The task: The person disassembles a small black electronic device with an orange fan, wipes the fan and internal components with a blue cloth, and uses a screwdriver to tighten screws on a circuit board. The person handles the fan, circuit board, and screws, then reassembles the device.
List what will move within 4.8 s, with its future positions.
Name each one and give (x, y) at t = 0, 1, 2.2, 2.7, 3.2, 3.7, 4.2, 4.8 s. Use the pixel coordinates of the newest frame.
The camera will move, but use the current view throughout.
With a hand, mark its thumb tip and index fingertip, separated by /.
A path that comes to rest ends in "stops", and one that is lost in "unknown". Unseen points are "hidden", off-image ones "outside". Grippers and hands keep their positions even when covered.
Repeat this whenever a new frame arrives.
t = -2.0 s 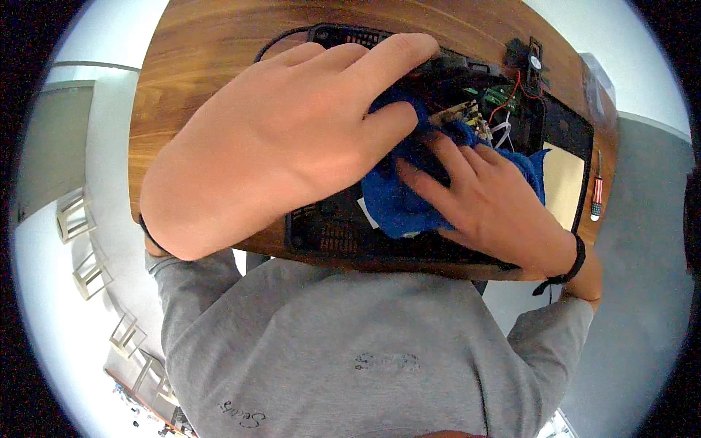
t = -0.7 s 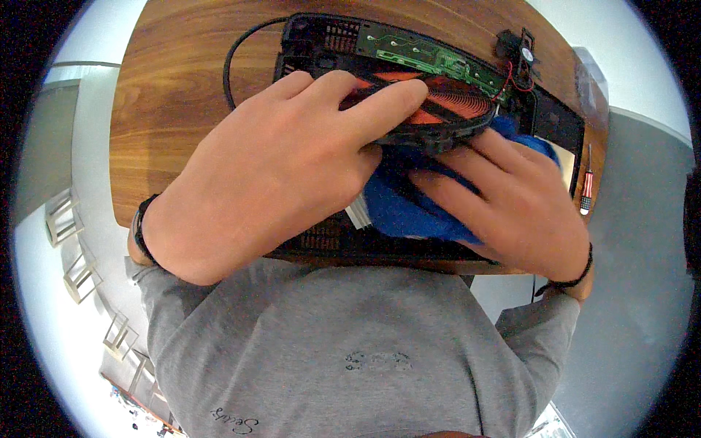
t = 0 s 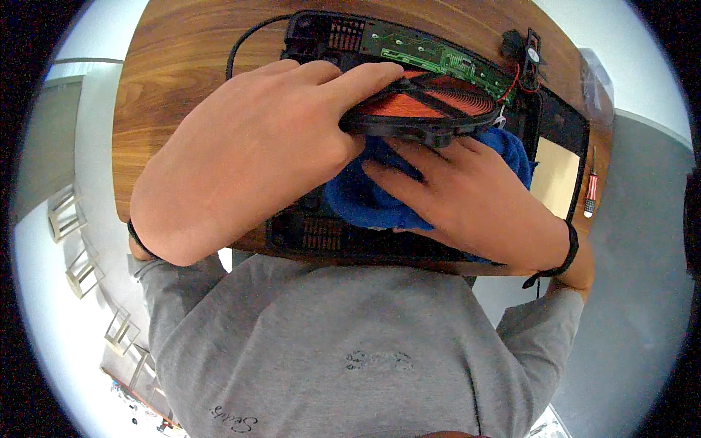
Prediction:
blue cloth: (394, 188) (434, 192) (489, 186) (511, 160) (499, 164) (555, 148) (489, 77) (486, 82)
round orange copper coil in black frame: (400, 99) (381, 90) (414, 96) (411, 97) (412, 93) (414, 111) (408, 121) (397, 112)
long green and brown display circuit board: (436, 57) (436, 57) (436, 57) (436, 57) (436, 57) (436, 57) (420, 34) (405, 25)
left hand: (335, 143)/(399, 85) (311, 143)/(379, 81) (337, 148)/(405, 82) (335, 151)/(408, 85) (334, 152)/(399, 88) (350, 186)/(352, 167) (347, 210)/(350, 188) (334, 208)/(343, 177)
right hand: (413, 202)/(385, 175) (469, 229)/(451, 187) (501, 199)/(490, 164) (531, 165)/(521, 116) (507, 161)/(489, 122) (590, 149)/(598, 108) (488, 65)/(454, 33) (473, 62)/(458, 23)

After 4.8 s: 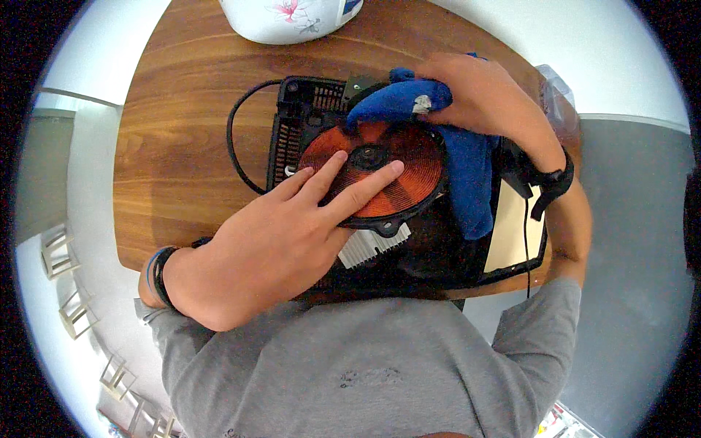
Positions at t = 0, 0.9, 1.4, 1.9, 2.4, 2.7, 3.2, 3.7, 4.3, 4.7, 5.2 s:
blue cloth: (444, 126) (512, 129) (523, 151) (523, 172) (540, 164) (535, 185) (525, 175) (565, 115) (574, 144) stops
round orange copper coil in black frame: (370, 166) (372, 168) (435, 185) (435, 185) (435, 185) (435, 185) (435, 185) (435, 185) (435, 185) (391, 177) (426, 139)
long green and brown display circuit board: (372, 85) (511, 90) (480, 190) (498, 171) (486, 119) (506, 143) (483, 174) (483, 149) (473, 125) (507, 83) (491, 83)
left hand: (327, 249)/(332, 223) (328, 258)/(344, 239) (423, 233)/(465, 155) (468, 186)/(511, 150) (437, 135)/(464, 112) (416, 189)/(465, 162) (397, 229)/(457, 200) (389, 193)/(440, 163) (417, 169)/(466, 91) (318, 238)/(404, 161) (340, 179)/(395, 128)
right hand: (431, 111)/(416, 78) (527, 129)/(543, 93) (502, 184)/(503, 167) (510, 184)/(517, 149) (486, 180)/(491, 169) (550, 179)/(558, 154) (545, 171)/(547, 142) (589, 118)/(603, 111) (466, 139)/(458, 107) (488, 105)/(496, 82) (481, 100)/(485, 81)

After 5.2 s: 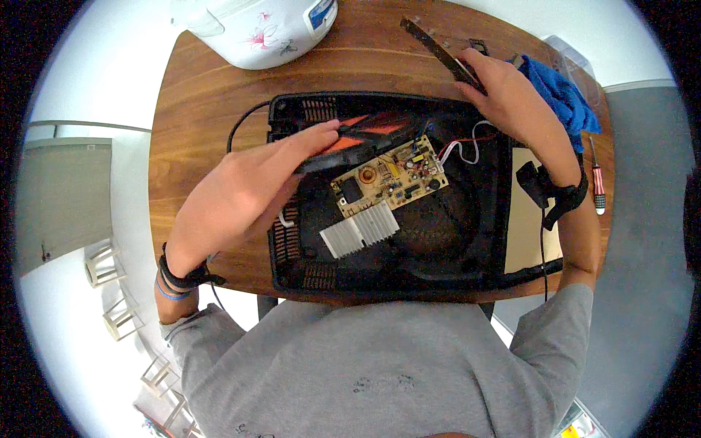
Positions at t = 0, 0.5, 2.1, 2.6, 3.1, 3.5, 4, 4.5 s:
round orange copper coil in black frame: (356, 134) (381, 84) (357, 78) (383, 43) (393, 39) (394, 39) (387, 79) (352, 102)
yellow circuit board with silver heatsink: (383, 186) (383, 186) (366, 170) (389, 162) (409, 148) (406, 155) (377, 160) (355, 165)
long green and brown display circuit board: (447, 58) (482, 34) (466, 83) stops
left hand: (295, 183)/(332, 130) (320, 100)/(347, 72) (312, 70)/(330, 58) (334, 47)/(348, 32) (348, 41)/(353, 20) (346, 44)/(356, 21) (332, 83)/(370, 54) (301, 114)/(342, 69)
right hand: (461, 81)/(461, 59) (482, 56)/(493, 46) (420, 179)/(391, 157) (445, 165)/(417, 145) (464, 159)/(462, 145) (476, 138)/(470, 121) (463, 156)/(447, 142) (447, 159)/(429, 144)

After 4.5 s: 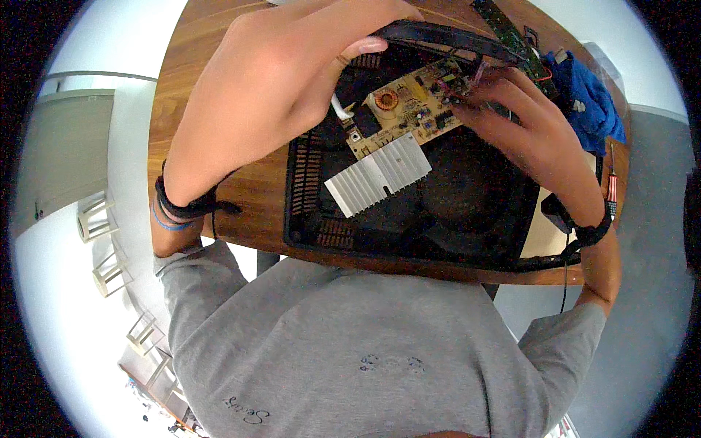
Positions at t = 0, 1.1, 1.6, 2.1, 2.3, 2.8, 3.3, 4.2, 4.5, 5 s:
round orange copper coil in black frame: (438, 39) (370, 84) (377, 72) (349, 38) (342, 39) (348, 31) (344, 50) (376, 116) (371, 120) (378, 126)
yellow circuit board with silver heatsink: (400, 118) (359, 161) (366, 133) (371, 128) (368, 124) (357, 131) (398, 155) (433, 208) (430, 201) (422, 210)
left hand: (354, 48)/(415, 9) (322, 139)/(358, 94) (307, 118)/(335, 71) (286, 84)/(289, 48) (288, 71)/(287, 40) (297, 47)/(298, 16) (287, 45)/(297, 20) (331, 90)/(346, 38) (322, 106)/(330, 44) (328, 135)/(346, 54)
right hand: (485, 133)/(470, 114) (473, 127)/(478, 104) (427, 127)/(408, 117) (432, 103)/(402, 85) (446, 111)/(423, 89) (376, 137)/(340, 116) (404, 161)/(344, 162) (456, 213)/(410, 206) (443, 210)/(403, 203) (439, 112)/(422, 62)

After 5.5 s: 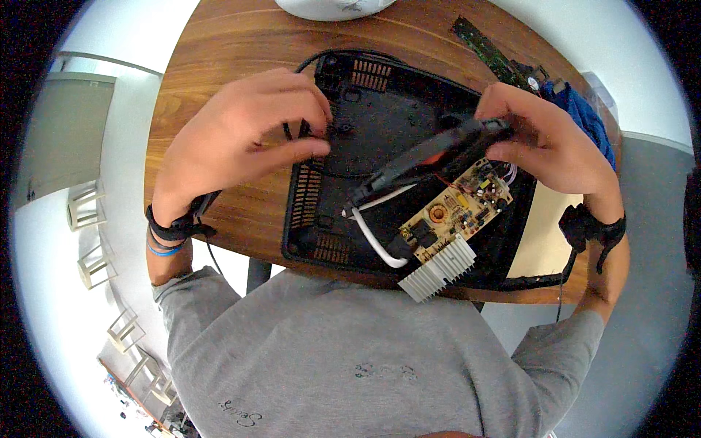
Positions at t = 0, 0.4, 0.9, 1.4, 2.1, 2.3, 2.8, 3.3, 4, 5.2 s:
round orange copper coil in black frame: (429, 162) (449, 195) (458, 216) (434, 194) (392, 144) (392, 145) (386, 142) (371, 129) (388, 134) (385, 163)
yellow circuit board with silver heatsink: (455, 217) (455, 217) (455, 217) (455, 217) (455, 217) (455, 217) (447, 217) (446, 203) (493, 196) (490, 167)
black power cord: (307, 64) (307, 63) (388, 46) (444, 48) (466, 43) stops
left hand: (314, 149)/(318, 127) (300, 161)/(312, 149) (355, 16)/(372, 0) (433, 2)/outside (371, 108)/(403, 78) (364, 102)/(401, 74) (391, 94)/(395, 80) (359, 74)/(379, 55) (376, 71)/(386, 67) (335, 132)/(336, 95)
right hand: (492, 156)/(483, 128) (515, 170)/(506, 160) (550, 184)/(519, 185) (496, 182)/(495, 156) (429, 115)/(416, 92) (434, 115)/(417, 74) (482, 261)/(463, 234) (446, 262)/(419, 243) (502, 267)/(493, 243) (505, 231)/(490, 215)

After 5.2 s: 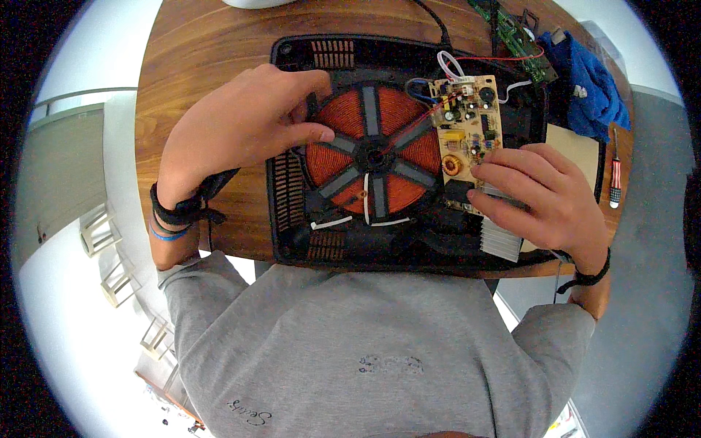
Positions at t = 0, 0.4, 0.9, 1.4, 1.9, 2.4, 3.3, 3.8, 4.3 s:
round orange copper coil in black frame: (373, 155) (372, 155) (384, 157) (383, 155) (381, 164) (371, 175) (375, 162) (316, 156) (360, 183)
yellow circuit board with silver heatsink: (473, 153) (471, 158) (479, 160) (478, 159) (475, 165) (465, 171) (436, 174) (399, 162) (384, 160)
left hand: (321, 133)/(316, 97) (322, 130)/(324, 92) (307, 141)/(329, 100) (308, 140)/(324, 98) (329, 141)/(315, 110) (318, 157)/(326, 100) (283, 199)/(281, 182) (239, 177)/(231, 160) (340, 199)/(315, 208)
right hand: (501, 209)/(483, 196) (509, 210)/(489, 193) (530, 176)/(501, 149) (523, 157)/(501, 119) (500, 150)/(504, 107) (482, 167)/(486, 116) (455, 175)/(451, 107) (416, 154)/(403, 92) (399, 147)/(384, 93)

